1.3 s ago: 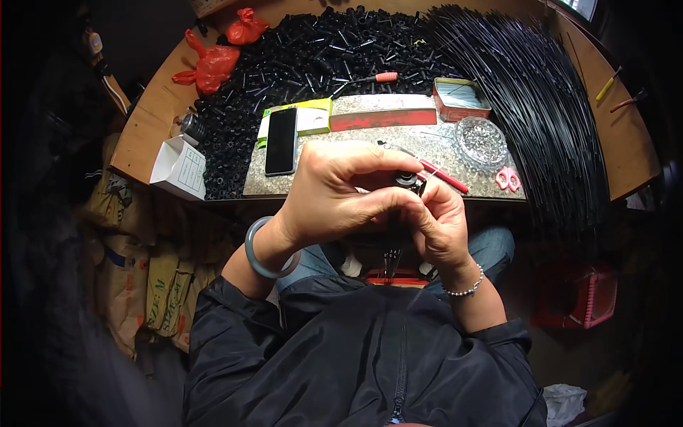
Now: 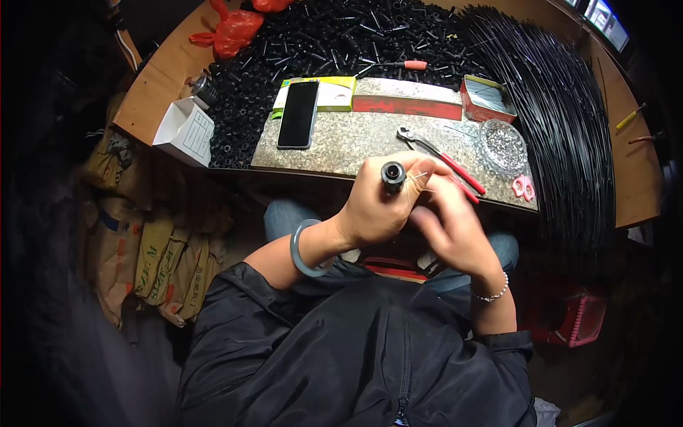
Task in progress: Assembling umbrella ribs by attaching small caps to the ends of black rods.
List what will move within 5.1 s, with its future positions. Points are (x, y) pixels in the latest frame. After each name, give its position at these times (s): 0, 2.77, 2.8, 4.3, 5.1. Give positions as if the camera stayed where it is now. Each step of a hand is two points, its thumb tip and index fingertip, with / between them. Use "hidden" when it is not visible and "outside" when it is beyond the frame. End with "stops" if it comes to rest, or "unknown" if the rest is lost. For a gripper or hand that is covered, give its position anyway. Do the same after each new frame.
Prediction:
red-handled pincers: (440, 160) (440, 211) (437, 210) (467, 196) (425, 271)
umbrella rib assembly with black hub: (393, 177) (389, 170) (387, 169) (405, 169) (409, 178)
left hand: (436, 165)/(448, 172) (416, 154)/(426, 163) (416, 155)/(426, 164) (435, 153)/(444, 155) (440, 160)/(449, 165)
right hand: (415, 216)/(422, 174) (458, 253)/(452, 205) (459, 250)/(451, 206) (476, 167)/(475, 157) (417, 201)/(431, 183)

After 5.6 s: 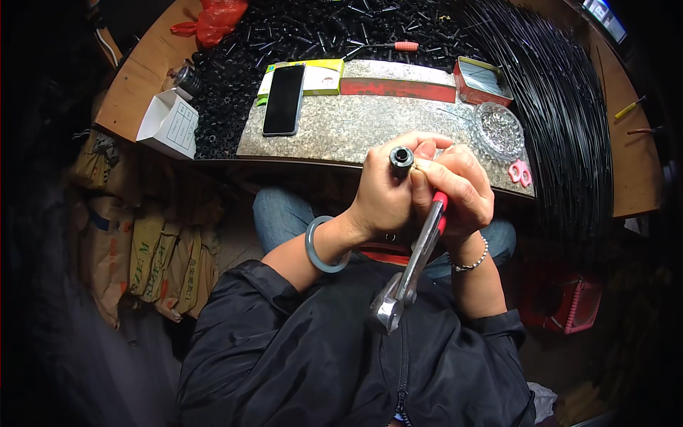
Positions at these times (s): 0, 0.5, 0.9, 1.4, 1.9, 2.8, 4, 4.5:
red-handled pincers: (416, 262) (448, 95) (445, 188) (456, 180) (456, 167) (447, 133) (426, 134) (444, 137)
umbrella rib assembly with black hub: (401, 161) (389, 157) (373, 137) (389, 138) (386, 125) (290, 133) (280, 332) hidden
left hand: (434, 151)/(444, 149) (427, 146)/(433, 138) (408, 119)/(427, 121) (417, 120)/(429, 126) (415, 113)/(426, 122) (300, 154)/(284, 104) (287, 353)/(284, 345) (282, 288)/(266, 273)
right hand: (409, 173)/(423, 164) (419, 162)/(420, 133) (462, 232)/(446, 204) (477, 214)/(493, 243) (479, 203)/(496, 217) (460, 144)/(460, 136) (441, 153)/(438, 153) (454, 164)/(450, 162)

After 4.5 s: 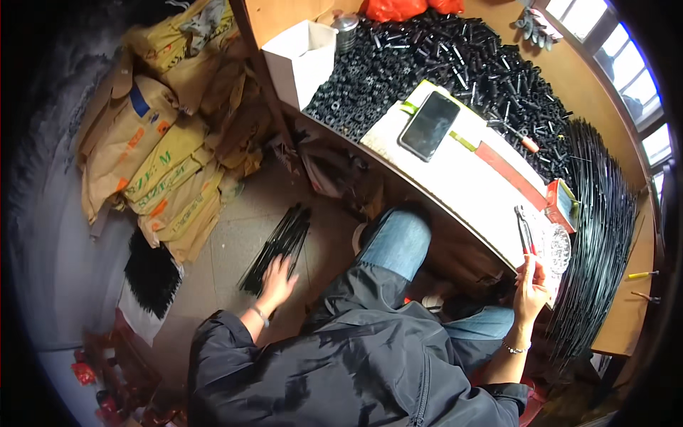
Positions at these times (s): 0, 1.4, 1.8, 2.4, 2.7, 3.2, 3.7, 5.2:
red-handled pincers: (526, 235) (532, 242) (531, 241) (533, 241) (538, 247) (538, 254) stops
left hand: (296, 278)/(287, 256) (377, 107)/(378, 78) (372, 113)/(366, 89) (437, 83)/(439, 80) (440, 85)/(441, 81) (364, 68)/(366, 51) (472, 165)/(491, 139) (485, 216)/(506, 195)
right hand: (528, 261)/(525, 257) (542, 281)/(538, 278) (542, 278)/(538, 275) (543, 280)/(539, 280) (549, 293)/(546, 292) (604, 285)/(607, 288) (608, 258)/(609, 258) (622, 289)/(620, 294)

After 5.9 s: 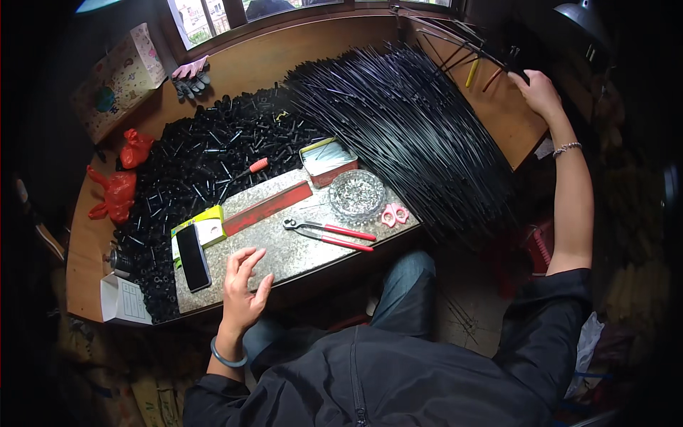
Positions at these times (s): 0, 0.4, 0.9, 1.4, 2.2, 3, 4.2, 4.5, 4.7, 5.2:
bundle of black umbrella ribs: (475, 51) (406, 56) (278, 192) (196, 221) (268, 230) (260, 225) (256, 232) (237, 234) (240, 263) (258, 257)
left hand: (270, 278)/(263, 252) (372, 170)/(292, 104) (260, 173)/(255, 151) (140, 206)/(146, 188) (268, 217)/(276, 199) (253, 206)/(263, 214) (264, 218)/(254, 191) (236, 233)/(235, 189) (226, 223)/(237, 195) (233, 217)/(244, 187)
right hand: (511, 72)/(523, 78) (430, 105)/(451, 112) (331, 204)/(331, 219) (391, 186)/(399, 200) (270, 202)/(274, 218) (289, 251)/(293, 243) (301, 241)/(293, 242) (339, 304)/(324, 308) (358, 310)/(345, 306) (429, 149)/(437, 146)

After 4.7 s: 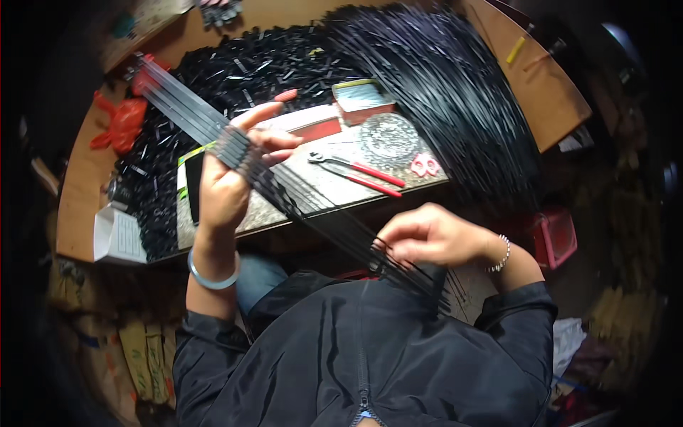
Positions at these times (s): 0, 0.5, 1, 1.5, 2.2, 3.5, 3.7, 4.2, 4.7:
bundle of black umbrella ribs: (267, 184) (289, 180) (288, 177) (298, 173) (306, 138) (309, 197) (308, 198) (308, 205) (309, 206)
single black umbrella rib: hidden hidden (488, 86) (524, 48) hidden hidden hidden hidden hidden
thin metal wire: hidden hidden hidden hidden hidden hidden hidden (316, 94) (302, 126)
left hand: (259, 134)/(274, 106) (268, 127)/(284, 99) (275, 134)/(281, 101) (282, 117)/(288, 88) (316, 129)/(331, 103) (316, 229)/(344, 209) (321, 226)/(347, 210) stops
right hand: (393, 254)/(377, 249) (469, 109)/(476, 108) (498, 103)/(500, 108) (576, 108)/(572, 101) (399, 252)/(368, 201) (364, 112)/(366, 108) (365, 101)/(365, 97) (332, 92)/(330, 91) (309, 122)/(308, 120)

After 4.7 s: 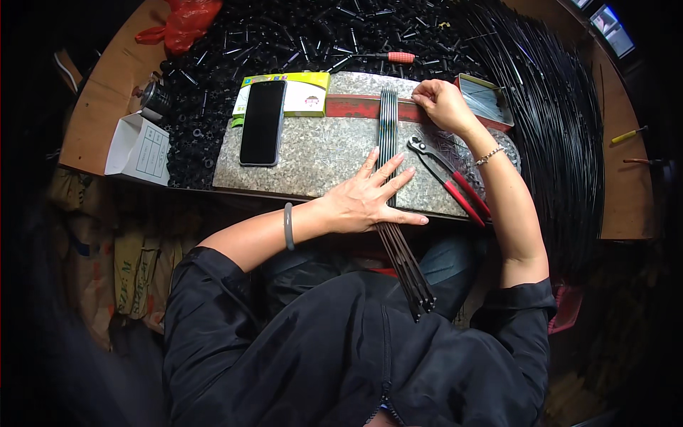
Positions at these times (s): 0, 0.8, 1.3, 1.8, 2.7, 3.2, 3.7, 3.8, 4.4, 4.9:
thin metal wire: (406, 99) (403, 98) (402, 97) (398, 93) (406, 97) (411, 99) (403, 97) (403, 96) (395, 95) (393, 94)
right hand: (416, 98)/(414, 95) (411, 97)/(411, 94) (407, 94)/(409, 92) (404, 94)/(406, 91) (475, 104)/(476, 100) (420, 89)/(420, 89) (411, 90)/(412, 92) (411, 93)/(412, 95) (404, 91)/(405, 92) (400, 90)/(397, 89)

